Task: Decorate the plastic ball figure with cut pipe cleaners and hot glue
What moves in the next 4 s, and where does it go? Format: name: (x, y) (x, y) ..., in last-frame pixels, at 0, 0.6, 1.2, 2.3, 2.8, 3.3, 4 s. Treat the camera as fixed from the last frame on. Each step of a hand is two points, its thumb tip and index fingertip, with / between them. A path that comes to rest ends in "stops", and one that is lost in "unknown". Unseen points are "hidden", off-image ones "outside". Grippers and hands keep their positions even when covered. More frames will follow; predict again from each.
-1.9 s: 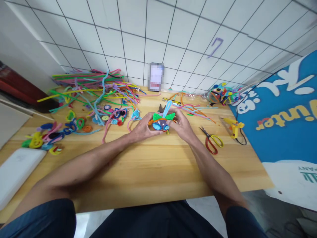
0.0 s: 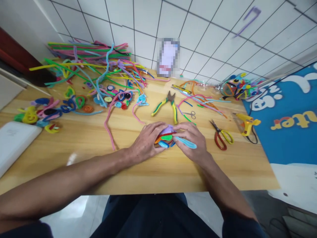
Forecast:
left hand: (167, 145)/(170, 127) (169, 149)/(169, 129) (168, 149)/(169, 130) (168, 148)/(167, 130) (169, 148)/(165, 131) (170, 147)/(167, 129) (169, 147)/(164, 131)
right hand: (174, 138)/(171, 137) (178, 129)/(177, 131) (176, 129)/(178, 135) (193, 120)/(179, 122) (179, 116)/(176, 122) (174, 119)/(176, 127) (182, 116)/(177, 114)

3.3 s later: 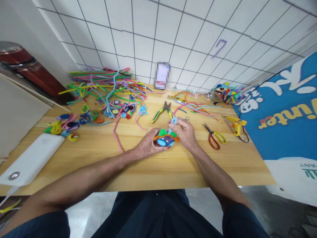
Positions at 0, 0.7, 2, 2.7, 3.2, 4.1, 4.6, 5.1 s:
decorated plastic ball figure: (165, 140) (165, 140) (168, 116) stops
left hand: (168, 148)/(165, 133) (167, 148)/(163, 135) (161, 120)/(155, 111) (160, 120)/(154, 111) (162, 119)/(157, 108) (164, 117)/(160, 113) (164, 117)/(160, 112) (161, 115)/(152, 123)
right hand: (169, 124)/(172, 130) (175, 121)/(172, 120) (173, 96)/(175, 102) (176, 116)/(178, 112) (171, 120)/(173, 111) (172, 118)/(172, 115) (171, 118)/(173, 114) (171, 130)/(168, 129)

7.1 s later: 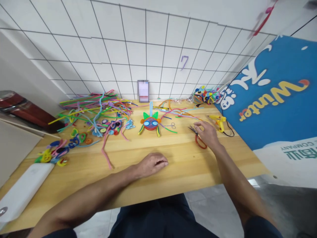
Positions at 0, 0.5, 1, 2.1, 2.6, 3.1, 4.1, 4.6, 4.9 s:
light blue pipe cleaner: hidden hidden hidden hidden hidden (183, 109) (185, 108) (186, 110) (184, 121)
pink pipe cleaner: hidden hidden hidden hidden hidden hidden (180, 120) (181, 120) (178, 130)
left hand: (167, 163)/(167, 166) (166, 162)/(165, 166) (166, 161)/(166, 166) (170, 168)/(168, 170) (169, 168)/(167, 169) (169, 166)/(167, 168) (167, 169)/(167, 169) (162, 155)/(163, 158) (157, 142)/(158, 137)
right hand: (194, 125)/(193, 125) (185, 113)/(182, 113) (187, 103)/(188, 103) (175, 114)/(175, 115) (177, 111)/(178, 112) (185, 107)/(182, 108) (187, 107)/(183, 108) (192, 106)/(188, 107) (184, 117)/(181, 120)

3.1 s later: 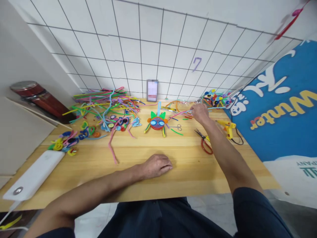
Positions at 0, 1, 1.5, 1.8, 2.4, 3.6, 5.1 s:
light blue pipe cleaner: (191, 111) (192, 111) (194, 113) (191, 124) (198, 125) stops
pink pipe cleaner: hidden (187, 122) (188, 123) (185, 133) (186, 130) stops
left hand: (172, 168)/(170, 169) (171, 170)/(170, 171) (167, 156)/(167, 159) (163, 143)/(164, 138) (152, 133)/(149, 128) (153, 119)/(154, 118) (153, 120)/(152, 120)
right hand: (193, 110)/(190, 111) (195, 110)/(191, 110) (200, 109)/(196, 110) (192, 120)/(188, 122) (179, 132)/(178, 134) (162, 117)/(159, 120) (164, 120)/(161, 121)

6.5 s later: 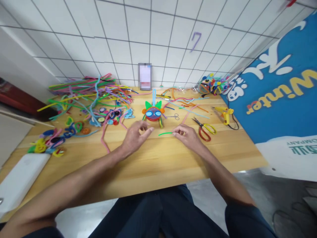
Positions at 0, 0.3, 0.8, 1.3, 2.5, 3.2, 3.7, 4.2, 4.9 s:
yellow hot glue gun: (225, 113) (225, 113) (225, 112) hidden (175, 112) (174, 112) (176, 111) (188, 105) (224, 113)
short green pipe cleaner piece: (166, 133) (180, 136) stops
left hand: (151, 128)/(149, 127) (148, 122)/(142, 111) unknown
right hand: (173, 133)/(171, 134) (203, 128)/(203, 128) (223, 120)/(228, 120) unknown

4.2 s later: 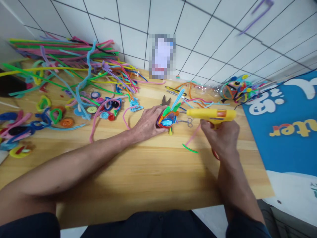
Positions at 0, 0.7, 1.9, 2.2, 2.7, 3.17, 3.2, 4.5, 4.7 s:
yellow hot glue gun: (213, 115) (243, 128) (245, 130) stops
short green pipe cleaner piece: (190, 149) (190, 149) (183, 120) (172, 120) (168, 119) stops
left hand: (166, 129)/(168, 109) (170, 128)/(168, 114) (168, 128)/(170, 110) (167, 128)/(171, 110) (167, 129)/(172, 109) (168, 131)/(172, 109) (168, 131)/(172, 110) (166, 121)/(171, 113) (166, 121)/(170, 112)
right hand: (203, 120)/(206, 122) (238, 129)/(240, 131) (188, 118)/(187, 121) (177, 116)/(177, 119) (173, 115)/(173, 119) (173, 115)/(172, 118) (173, 115)/(172, 118) (176, 117)/(176, 119) (176, 117)/(176, 119)

